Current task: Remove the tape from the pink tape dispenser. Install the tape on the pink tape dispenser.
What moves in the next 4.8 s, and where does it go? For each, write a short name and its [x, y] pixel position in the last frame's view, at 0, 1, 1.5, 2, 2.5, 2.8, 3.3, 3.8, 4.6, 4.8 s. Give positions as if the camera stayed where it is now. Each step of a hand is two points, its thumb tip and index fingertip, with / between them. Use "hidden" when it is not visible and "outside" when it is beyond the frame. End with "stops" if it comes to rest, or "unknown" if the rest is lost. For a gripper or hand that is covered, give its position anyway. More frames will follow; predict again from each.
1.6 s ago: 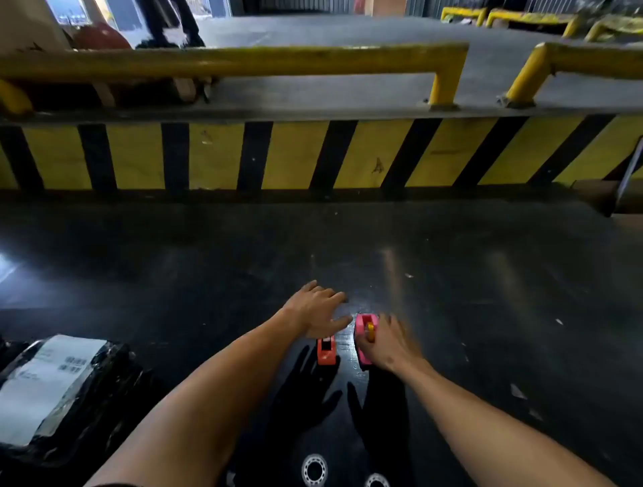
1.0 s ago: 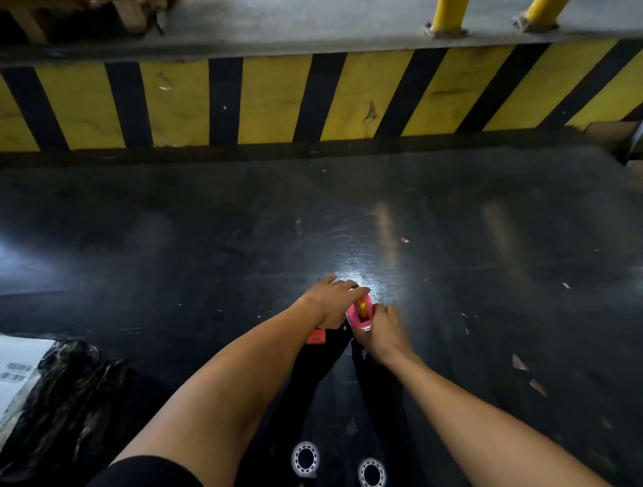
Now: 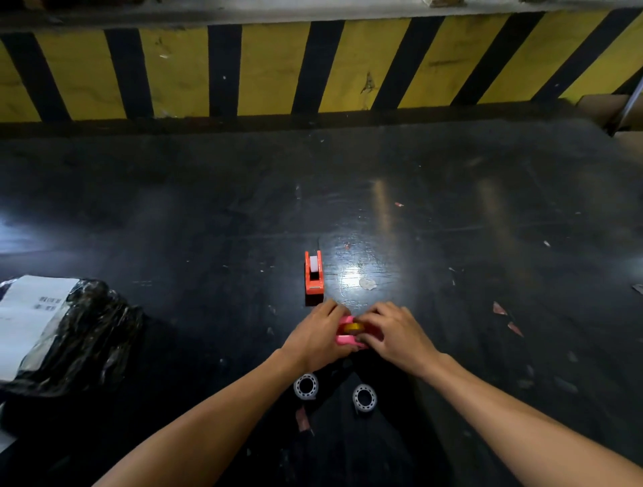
pink tape dispenser: [350, 333] [345, 357] [353, 372] stops
yellow tape roll: [353, 327] [365, 339] [379, 354] [405, 382] stops
clear tape roll: [364, 398] [364, 398] [364, 398] [364, 398] [360, 395] [354, 367] stops
small clear plastic tape spindle: hidden [362, 339] [349, 346] [335, 354] [331, 355] [327, 356] [344, 359] [351, 362] stops
left hand: [363, 345]/[349, 314] [359, 350]/[349, 318] [354, 348]/[356, 335] [335, 357]/[335, 346] [334, 359]/[331, 349] [330, 361]/[328, 350] [346, 365]/[349, 352] [341, 361]/[343, 355] [352, 368]/[352, 359] [351, 370]/[348, 358]
right hand: [358, 338]/[355, 321] [365, 342]/[367, 340] [381, 352]/[378, 358] [399, 385]/[408, 382] [349, 408]/[356, 379] [351, 377]/[346, 358] [354, 368]/[345, 344] [361, 365]/[351, 353] [351, 371]/[351, 360] [353, 372]/[352, 357]

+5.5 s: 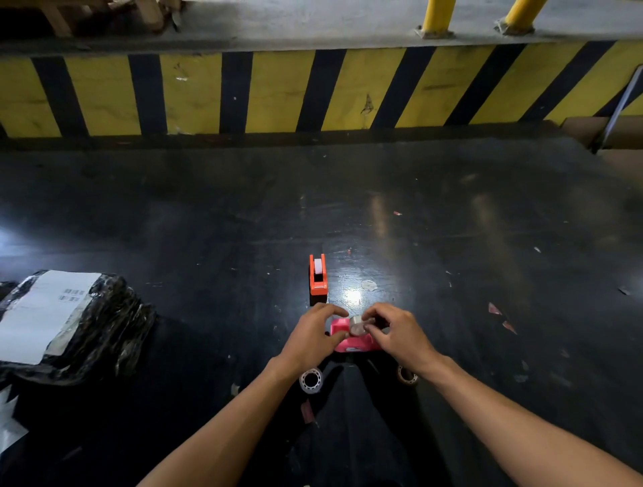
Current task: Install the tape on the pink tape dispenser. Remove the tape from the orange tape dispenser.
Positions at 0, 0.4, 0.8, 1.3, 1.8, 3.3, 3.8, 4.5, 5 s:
pink tape dispenser: [354, 337] [351, 337] [346, 337] [351, 338] [357, 337] [355, 332] [375, 270] [379, 278] [379, 278]
orange tape dispenser: [318, 275] [318, 275] [318, 275] [318, 275] [318, 275] [318, 275] [318, 275] [318, 275] [332, 309]
orange dispenser side cover: [311, 273] [311, 273] [311, 273] [311, 273] [311, 273] [311, 273] [311, 273] [311, 270] [323, 303]
clear tape roll: [357, 325] [351, 328] [348, 330] [351, 331] [352, 331] [355, 327] [379, 270] stops
thin white tape roll: [318, 266] [318, 266] [318, 266] [318, 266] [318, 266] [318, 266] [318, 266] [317, 265] [329, 296]
left hand: [347, 333]/[347, 313] [345, 333]/[347, 318] [348, 331]/[349, 321] [347, 328]/[348, 321] [346, 331]/[347, 321] [297, 330]/[284, 307] [296, 330]/[284, 306] [309, 279]/[304, 267] [325, 303]/[323, 306]
right hand: [365, 327]/[364, 323] [358, 333]/[361, 331] [359, 339]/[355, 333] [359, 330]/[366, 336] [383, 330]/[387, 335] [361, 348]/[361, 320] [365, 281]/[387, 277] [325, 274]/[328, 259] [336, 303]/[339, 300]

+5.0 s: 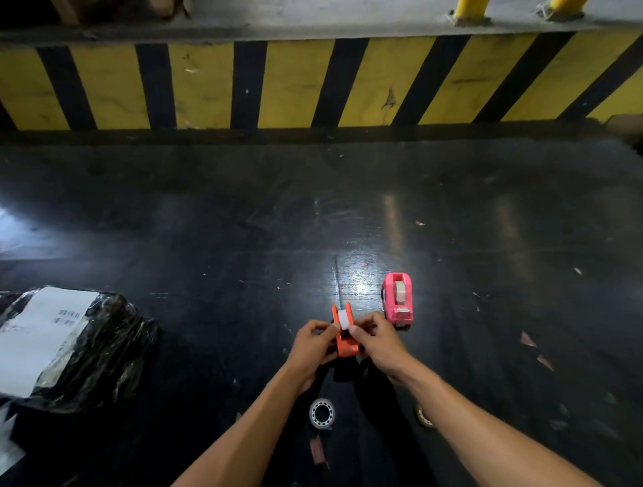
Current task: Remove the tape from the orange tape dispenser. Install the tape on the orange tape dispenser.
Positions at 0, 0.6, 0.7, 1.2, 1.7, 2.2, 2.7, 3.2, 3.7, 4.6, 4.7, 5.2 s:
orange tape dispenser: [346, 332] [370, 349] [369, 350] [372, 359] [386, 354] [390, 359] [364, 382] [355, 401] [355, 407] [378, 390] [378, 388] [369, 389]
orange dispenser side cover: [337, 326] [327, 340] [327, 340] [330, 346] [330, 346] [330, 346] [330, 346] [330, 346] [330, 346] [329, 341] [336, 351] [358, 383]
clear tape roll: [321, 413] [321, 413] [321, 413] [321, 413] [321, 413] [322, 410] [323, 407] [336, 391] [348, 391] [377, 373] [377, 371] [372, 374]
thin white tape roll: [344, 319] [367, 335] [365, 336] [366, 343] [356, 349] [357, 367] stops
left hand: [339, 326]/[336, 330] [330, 341]/[323, 341] [332, 339]/[324, 344] [352, 331]/[348, 331] [360, 348]/[361, 335] [344, 388]/[346, 366] [329, 423]/[329, 392] [349, 411]/[335, 377] [354, 408]/[345, 379] [334, 345]/[327, 319] [343, 349]/[330, 324] [367, 378]/[365, 349]
right hand: [351, 327]/[354, 325] [369, 345]/[372, 325] [367, 346]/[370, 327] [370, 354]/[371, 335] [384, 352]/[387, 332] [390, 358]/[391, 337] [364, 387]/[361, 357] [354, 402]/[348, 368] [355, 415]/[351, 375] [385, 396]/[381, 362] [385, 394]/[381, 360] [378, 398]/[377, 359]

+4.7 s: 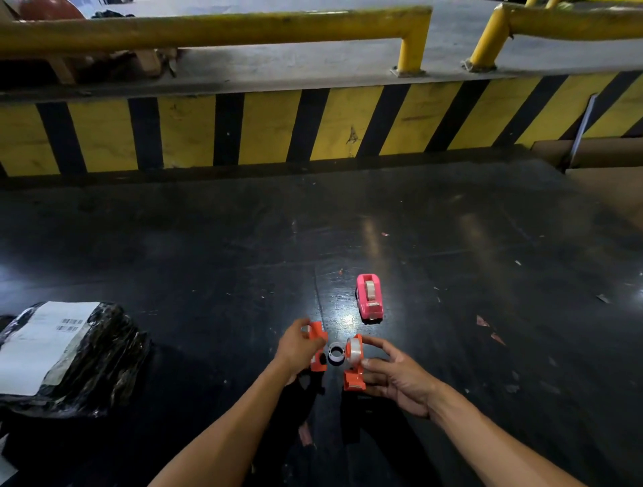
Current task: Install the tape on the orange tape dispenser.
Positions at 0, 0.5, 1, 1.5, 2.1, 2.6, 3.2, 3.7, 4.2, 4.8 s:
orange tape dispenser: [355, 367] [347, 368] [347, 366] [341, 372] [337, 392] stops
orange dispenser side cover: [318, 344] [336, 361] [338, 360] [329, 372] [332, 399] stops
clear tape roll: [353, 350] [349, 353] [347, 353] [335, 362] [333, 388] stops
left hand: [324, 340]/[311, 322] [343, 354]/[341, 333] [339, 351]/[340, 335] [333, 369]/[319, 352] [331, 403]/[332, 381] [330, 393]/[332, 383] [329, 392]/[328, 382] [328, 393]/[329, 383] [329, 395]/[329, 383] [329, 390]/[329, 377]
right hand: [360, 366]/[355, 340] [354, 369]/[352, 338] [351, 367]/[350, 338] [343, 385]/[341, 353] [345, 390]/[346, 383] [342, 389]/[336, 379] [342, 389]/[342, 379] [347, 390]/[343, 376] [343, 391]/[343, 380] [338, 389]/[337, 381]

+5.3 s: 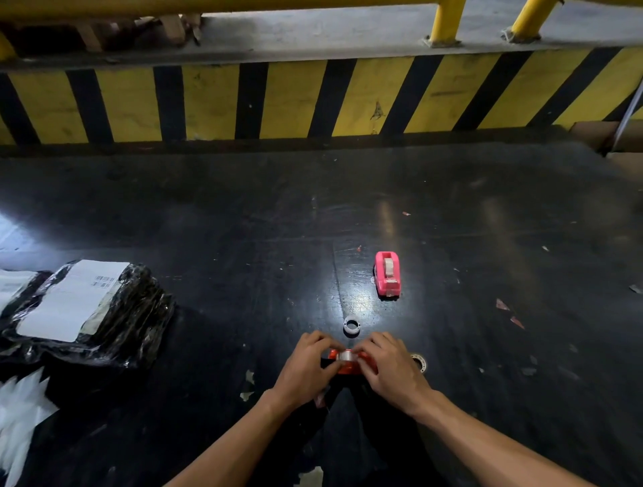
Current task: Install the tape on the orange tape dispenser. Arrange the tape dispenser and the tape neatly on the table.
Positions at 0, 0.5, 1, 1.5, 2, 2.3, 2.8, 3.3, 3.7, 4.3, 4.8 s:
orange tape dispenser: [348, 362] [348, 363] [350, 363] [356, 363] [356, 362] [357, 363] [345, 366] [354, 286] [349, 278] stops
orange dispenser side cover: [347, 370] [347, 370] [349, 371] [355, 371] [353, 370] [354, 371] [342, 372] [347, 281] [343, 271] stops
yellow tape roll: [417, 363] [417, 363] [417, 363] [417, 363] [417, 363] [417, 363] [417, 363] [417, 363] [417, 363] [392, 353] [372, 345]
clear tape roll: [347, 356] [347, 358] [347, 359] [347, 359] [347, 359] [347, 360] [344, 361] [357, 275] [355, 272] stops
thin white tape roll: [351, 326] [351, 326] [351, 326] [351, 326] [351, 326] [351, 326] [351, 326] [351, 326] [351, 326] [351, 326] [327, 316]
left hand: [345, 359]/[346, 347] [341, 362]/[343, 352] [346, 370]/[345, 350] [346, 369]/[347, 351] [344, 371]/[345, 352] [340, 370]/[346, 348] [307, 345]/[296, 319] [311, 343]/[299, 319] [310, 344]/[299, 319] [346, 344]/[336, 312] [330, 323]/[330, 303]
right hand: [358, 359]/[355, 354] [359, 359]/[360, 360] [361, 349]/[363, 352] [392, 352]/[396, 360] [389, 366]/[384, 364] [399, 364]/[384, 364] [352, 376]/[340, 337] [343, 280]/[358, 266] [338, 271]/[358, 251] [388, 353]/[400, 329] [376, 349]/[371, 336]

